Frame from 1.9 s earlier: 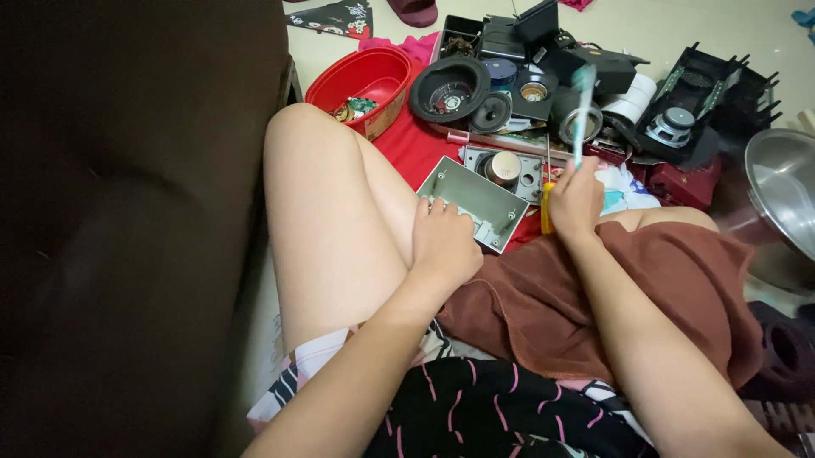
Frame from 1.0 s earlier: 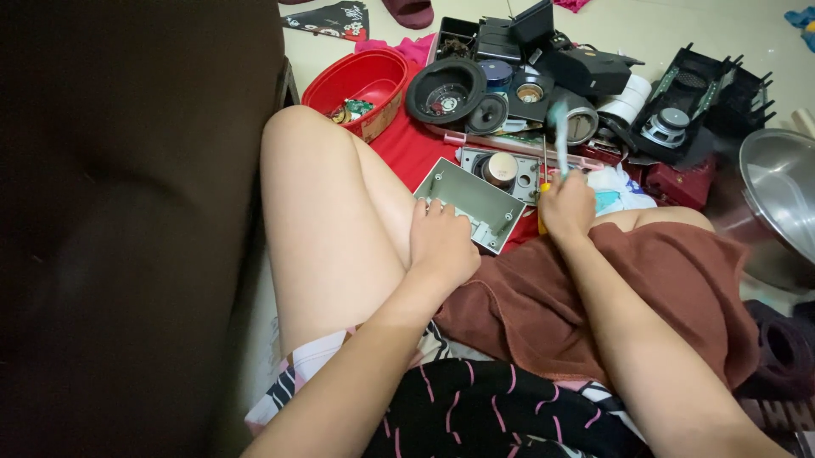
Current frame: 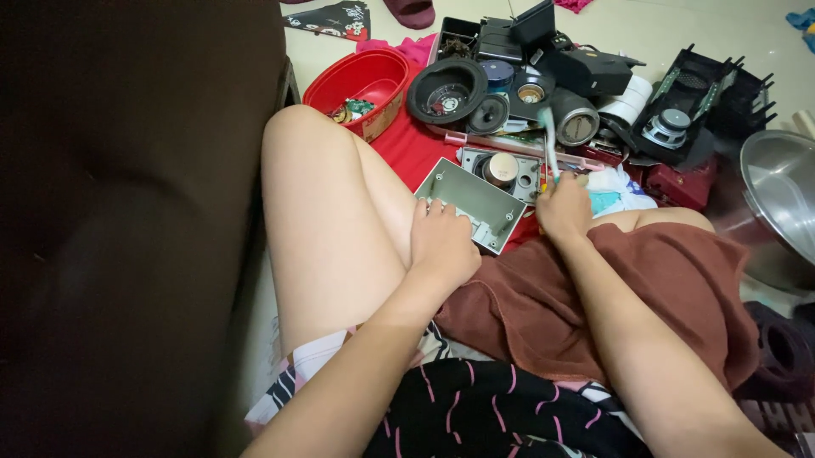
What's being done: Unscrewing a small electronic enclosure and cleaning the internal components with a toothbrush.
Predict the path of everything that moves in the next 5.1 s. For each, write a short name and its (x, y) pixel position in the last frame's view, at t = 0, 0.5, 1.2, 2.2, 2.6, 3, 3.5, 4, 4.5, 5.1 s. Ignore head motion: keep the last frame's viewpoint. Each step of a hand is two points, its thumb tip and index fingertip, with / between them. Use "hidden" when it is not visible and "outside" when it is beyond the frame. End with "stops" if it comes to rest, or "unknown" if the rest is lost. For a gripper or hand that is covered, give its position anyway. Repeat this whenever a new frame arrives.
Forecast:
white and teal toothbrush: (551, 149) (563, 143) (624, 74) (611, 88) (607, 109) (637, 89) (601, 69) (488, 156) (513, 204) (480, 221)
left hand: (466, 243)/(460, 236) (466, 243)/(460, 237) (455, 205)/(457, 180) (540, 182)/(539, 162) (558, 197)/(557, 178) (540, 201)/(543, 179) (496, 177)/(503, 163) (383, 192)/(387, 185) (456, 225)/(452, 216) (458, 227)/(451, 215)
right hand: (551, 187)/(558, 190) (555, 183)/(560, 186) (634, 111)/(610, 127) (626, 102)/(628, 100) (616, 110)/(622, 115) (642, 111)/(644, 122) (636, 92)/(601, 108) (519, 181)/(515, 193) (538, 201)/(545, 201) (494, 219)/(500, 221)

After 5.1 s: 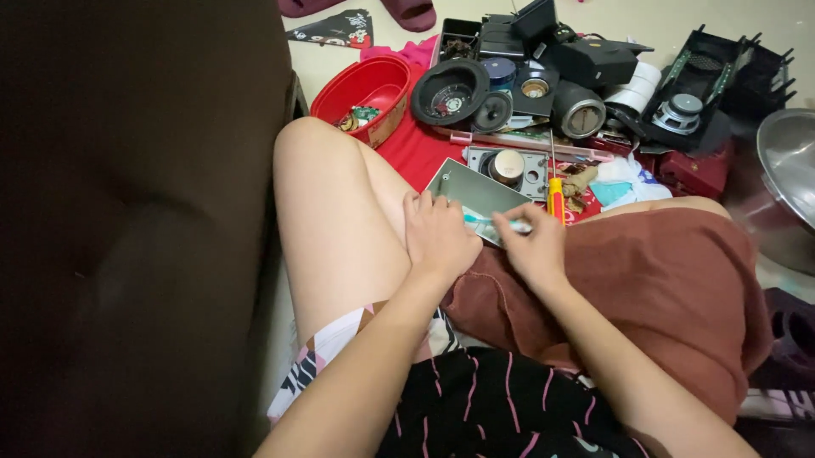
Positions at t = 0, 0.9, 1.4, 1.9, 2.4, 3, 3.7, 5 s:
white and teal toothbrush: (484, 221) (488, 218) (484, 218) (484, 219) (488, 218) (489, 215) (476, 221) (475, 204)
right hand: (498, 218)/(504, 220) (516, 212)/(518, 210) (509, 214)/(515, 211) (502, 220)/(507, 219) (508, 217)/(512, 215) (515, 207)/(514, 210) (484, 230)/(481, 215) (479, 209)/(478, 209)

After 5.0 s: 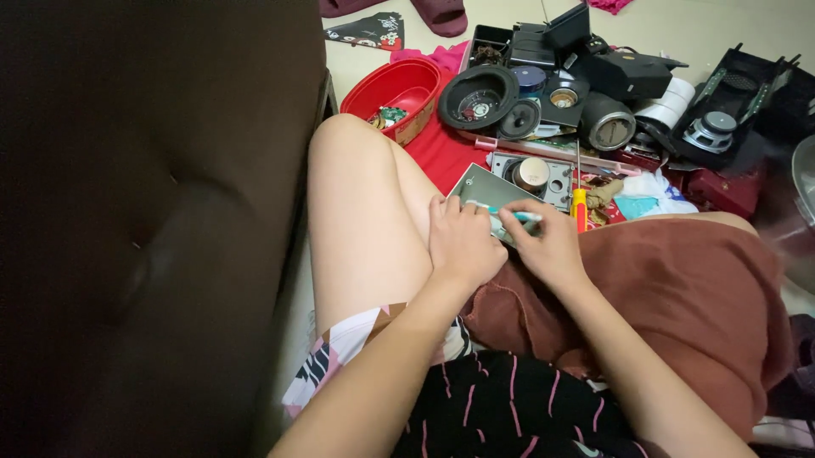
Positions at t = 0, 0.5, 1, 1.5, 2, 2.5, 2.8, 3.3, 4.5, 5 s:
white and teal toothbrush: (499, 210) (502, 226) (506, 217) (505, 226) (508, 227) (505, 230) (527, 226) (533, 240) (539, 217) (541, 219)
right hand: (503, 216)/(502, 215) (506, 223)/(505, 228) (506, 228)/(506, 226) (510, 225)/(509, 229) (514, 222)/(511, 231) (510, 227)/(510, 233) (537, 211)/(534, 226) (545, 210)/(541, 236) (552, 209)/(553, 207) (555, 208)/(559, 210)

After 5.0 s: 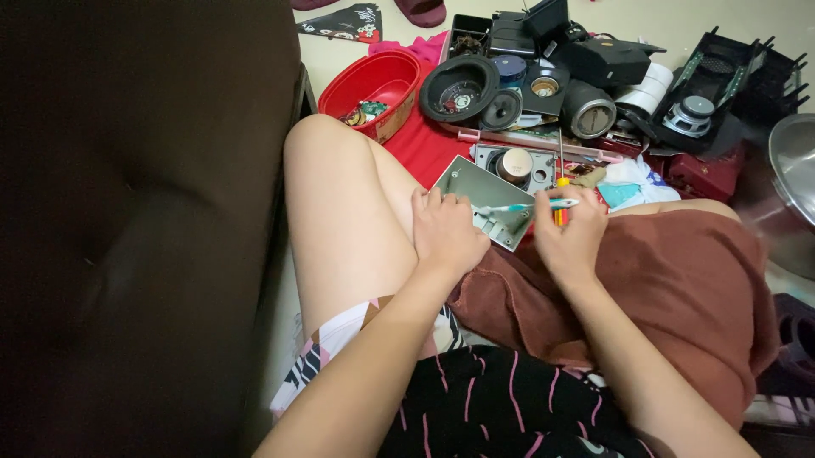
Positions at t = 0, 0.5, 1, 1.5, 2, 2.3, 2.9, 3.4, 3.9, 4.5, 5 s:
white and teal toothbrush: (522, 207) (495, 212) (511, 196) (519, 210) (534, 204) (541, 206) (542, 203) (557, 200) (542, 211) (545, 213) (538, 215)
right hand: (536, 197)/(540, 198) (507, 211)/(509, 205) (513, 200)/(516, 197) (527, 195)/(529, 188) (534, 194)/(539, 178) (524, 195)/(528, 185) (556, 184)/(546, 191) (579, 176)/(563, 185) (552, 185)/(544, 195) (558, 181)/(552, 187) (541, 189)/(541, 192)

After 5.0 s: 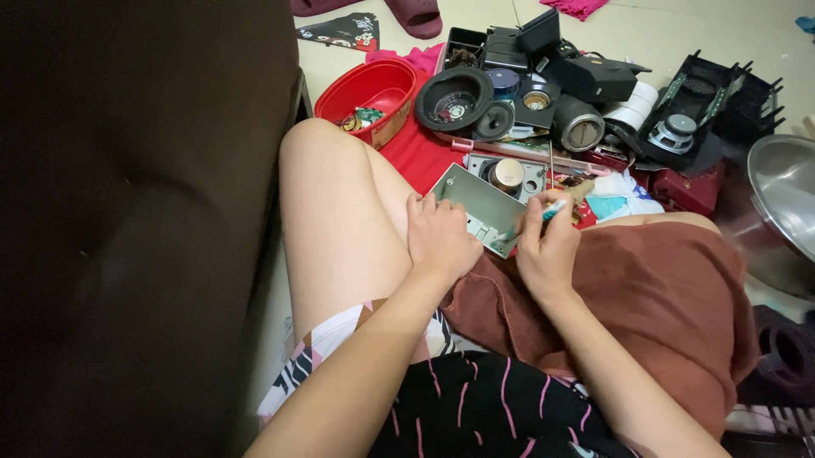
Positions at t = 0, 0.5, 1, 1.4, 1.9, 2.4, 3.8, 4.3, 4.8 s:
white and teal toothbrush: (530, 224) (519, 223) (531, 222) (512, 233) (515, 236) (504, 239) (516, 236) (523, 233) (524, 229)
right hand: (533, 199)/(532, 202) (510, 206)/(509, 214) (540, 196)/(534, 203) (495, 216)/(497, 225) (500, 215)/(498, 241) (489, 220)/(501, 247) (506, 207)/(496, 236) (511, 203)/(500, 233) (516, 201)/(504, 231)

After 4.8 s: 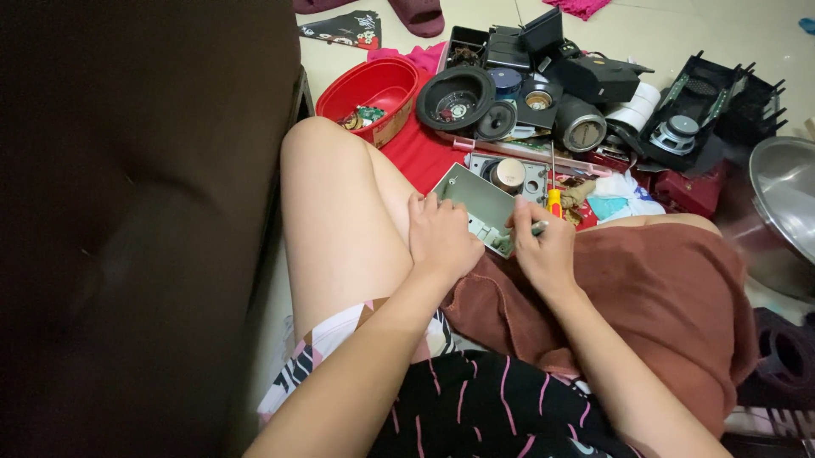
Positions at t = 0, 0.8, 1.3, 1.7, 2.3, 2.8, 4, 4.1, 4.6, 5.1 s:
right hand: (518, 201)/(505, 230) (509, 210)/(502, 224) (519, 203)/(515, 216) (513, 208)/(512, 215) (509, 209)/(510, 218) (513, 207)/(512, 215) (515, 208)/(513, 218) stops

